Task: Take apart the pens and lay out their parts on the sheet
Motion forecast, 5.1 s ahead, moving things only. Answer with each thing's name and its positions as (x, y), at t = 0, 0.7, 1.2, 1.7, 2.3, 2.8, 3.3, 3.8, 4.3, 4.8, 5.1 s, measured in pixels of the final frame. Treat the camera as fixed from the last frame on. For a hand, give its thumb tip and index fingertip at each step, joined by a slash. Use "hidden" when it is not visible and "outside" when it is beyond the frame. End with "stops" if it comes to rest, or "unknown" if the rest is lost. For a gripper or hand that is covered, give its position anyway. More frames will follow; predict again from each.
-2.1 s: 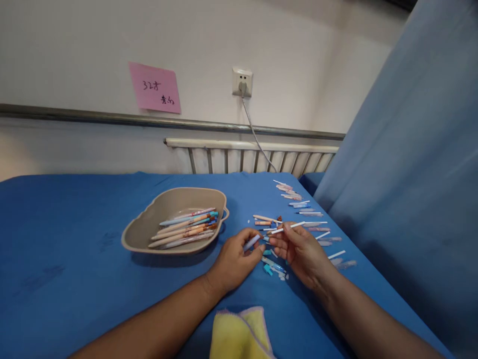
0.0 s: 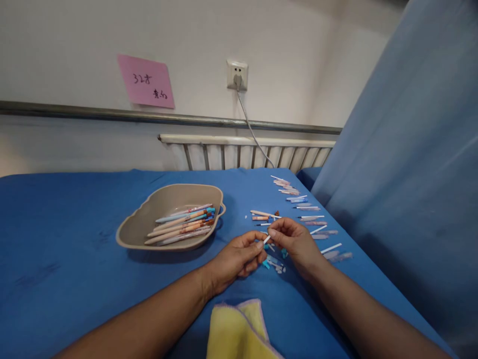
translucent grey pen front barrel: (258, 249) (242, 244) (241, 247) (241, 246) (241, 246) (241, 247) (255, 238) (258, 241) (256, 246) (255, 249) (255, 241)
white ink refill: (267, 240) (251, 223) (251, 221) (251, 220) (251, 219) (250, 220) (262, 230) (265, 236) (266, 241) (265, 244) (265, 235)
two-tone blue pen barrel: (273, 260) (273, 260) (273, 260) (273, 260) (273, 260) (264, 254) (275, 225) (276, 232) (276, 237) (275, 240) (287, 224)
left hand: (265, 243)/(269, 244) (252, 227)/(255, 228) (252, 226)/(253, 226) (251, 227)/(253, 227) (250, 225)/(252, 226) (250, 226)/(252, 227) (262, 237)/(263, 238) (263, 244)/(269, 243) (263, 252)/(269, 235) (265, 252)/(271, 251) (264, 245)/(264, 242)
right hand: (267, 232)/(271, 233) (275, 243)/(275, 246) (273, 243)/(273, 247) (273, 243)/(273, 248) (276, 242)/(277, 244) (271, 260)/(269, 257) (280, 228)/(272, 226) (282, 228)/(280, 234) (273, 241)/(271, 241) (274, 244)/(273, 245) (283, 225)/(284, 227)

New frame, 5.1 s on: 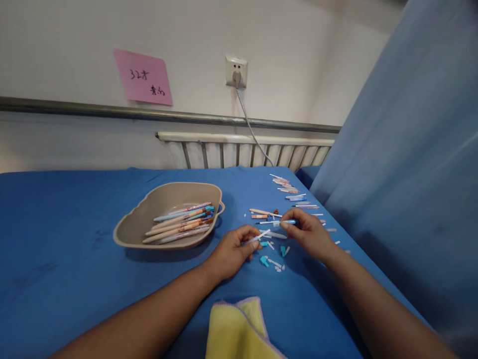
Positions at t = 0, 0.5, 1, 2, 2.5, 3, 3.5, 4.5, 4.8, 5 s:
translucent grey pen front barrel: (254, 239) (241, 242) (250, 239) (236, 240) (241, 248) (254, 248) stops
white ink refill: (264, 233) (253, 220) (259, 227) (248, 217) (256, 225) (265, 237) (261, 242) hidden hidden hidden
two-tone blue pen barrel: (286, 222) (268, 253) (275, 254) stops
pale blue pen barrel: (277, 235) (277, 235) (274, 212) (282, 211) (295, 210) (283, 221) (274, 228) (273, 232) stops
left hand: (263, 244)/(263, 240) (256, 231)/(251, 225) (260, 236)/(258, 233) (248, 228)/(247, 224) (257, 235)/(255, 231) (267, 247)/(264, 244) (269, 250)/(264, 239) (267, 250)/(267, 247) stops
right hand: (282, 223)/(284, 225) (270, 248)/(270, 248) (278, 221)/(274, 217) (289, 211)/(288, 212) (298, 204)/(294, 209) (286, 212)/(282, 219) (274, 224)/(273, 230) (275, 228)/(272, 231) stops

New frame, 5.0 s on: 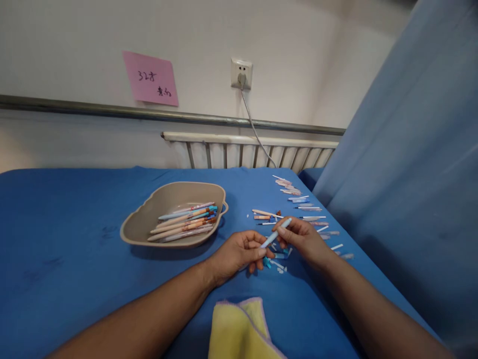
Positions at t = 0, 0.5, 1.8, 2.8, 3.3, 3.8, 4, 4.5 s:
translucent grey pen front barrel: (260, 247) (260, 246) (243, 243) (260, 243) (259, 247) (260, 248) (260, 247) (257, 241)
white ink refill: hidden (266, 240) (252, 218) (266, 237) hidden hidden hidden hidden
two-tone blue pen barrel: (280, 255) (280, 255) (271, 254) (282, 224) (275, 238) (276, 238) (275, 237) (271, 232)
pale blue pen barrel: (276, 232) (283, 225) (279, 224) stops
left hand: (269, 251)/(270, 247) (270, 248)/(268, 243) (256, 227)/(253, 224) (269, 246)/(268, 242) (271, 252)/(267, 245) (272, 252)/(269, 246) (271, 251)/(271, 248) (266, 242)/(264, 245)
right hand: (278, 229)/(275, 232) (283, 220)/(282, 227) (277, 260)/(273, 256) (281, 221)/(279, 218) (276, 239)/(279, 236) (276, 241)/(277, 236) (274, 239)/(277, 237) (282, 221)/(278, 227)

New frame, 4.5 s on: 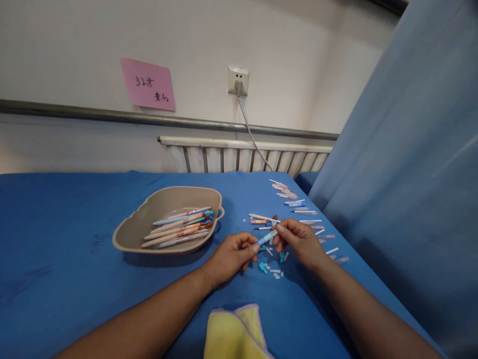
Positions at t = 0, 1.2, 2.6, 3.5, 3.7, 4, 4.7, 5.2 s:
two-tone blue pen barrel: (267, 237) (262, 230) (277, 233) (285, 240) (271, 266) stops
small white pen plunger: hidden (270, 235) (288, 217) (285, 223) (274, 231) stops
right hand: (278, 226)/(275, 232) (275, 231)/(274, 234) (296, 213)/(291, 219) (289, 217)/(288, 228) (276, 225)/(278, 233) (279, 222)/(280, 229) stops

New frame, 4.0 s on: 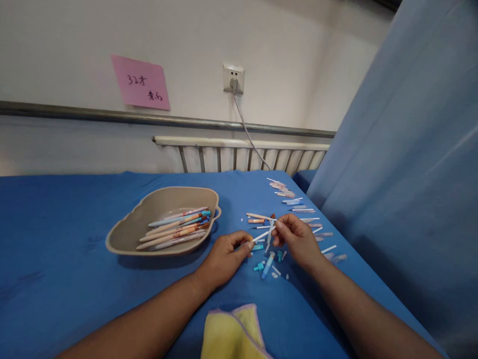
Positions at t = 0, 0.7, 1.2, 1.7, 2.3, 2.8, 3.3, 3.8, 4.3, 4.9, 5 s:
small white pen plunger: (273, 228) (273, 230) (273, 232) (272, 231) (269, 230) (267, 228) (277, 220) stops
right hand: (276, 222)/(277, 229) (276, 225)/(276, 230) (276, 225)/(277, 231) (276, 226)/(275, 230) (269, 237)/(272, 233) (271, 236)/(267, 229) (276, 226)/(276, 225) (278, 225)/(277, 224) (274, 227)/(276, 227) (278, 223)/(278, 224) (277, 224)/(278, 224)

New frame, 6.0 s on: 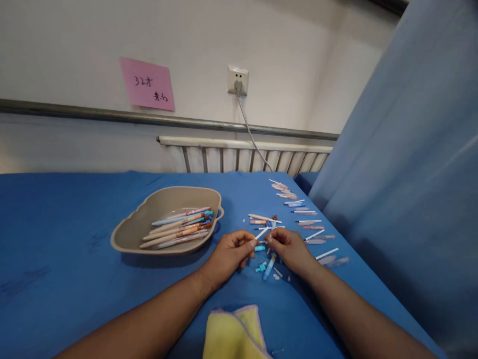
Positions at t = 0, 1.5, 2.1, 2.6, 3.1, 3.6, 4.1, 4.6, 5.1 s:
translucent grey pen front barrel: (253, 240) (250, 237) (250, 236) (249, 237) (236, 252) (238, 253) (252, 246) (257, 248) (256, 250)
white ink refill: (261, 233) (256, 230) (256, 230) (256, 230) (250, 225) (250, 224) (262, 236) (262, 244) hidden
two-tone blue pen barrel: (270, 266) (270, 266) (270, 266) (270, 266) (265, 269) (264, 267) (279, 228) (272, 237) (273, 240)
left hand: (261, 240)/(258, 248) (256, 236)/(253, 241) (256, 237)/(253, 241) (256, 237)/(253, 241) (250, 232)/(250, 237) (248, 232)/(250, 236) (258, 240)/(256, 252) (263, 247)/(262, 252) (263, 254)/(265, 247)
right hand: (266, 239)/(266, 241) (282, 265)/(279, 268) (286, 282)/(285, 275) (284, 252)/(285, 250) (274, 271)/(262, 265) (274, 267)/(263, 266) (276, 227)/(276, 229) (267, 241)/(267, 240) (267, 246)/(269, 242)

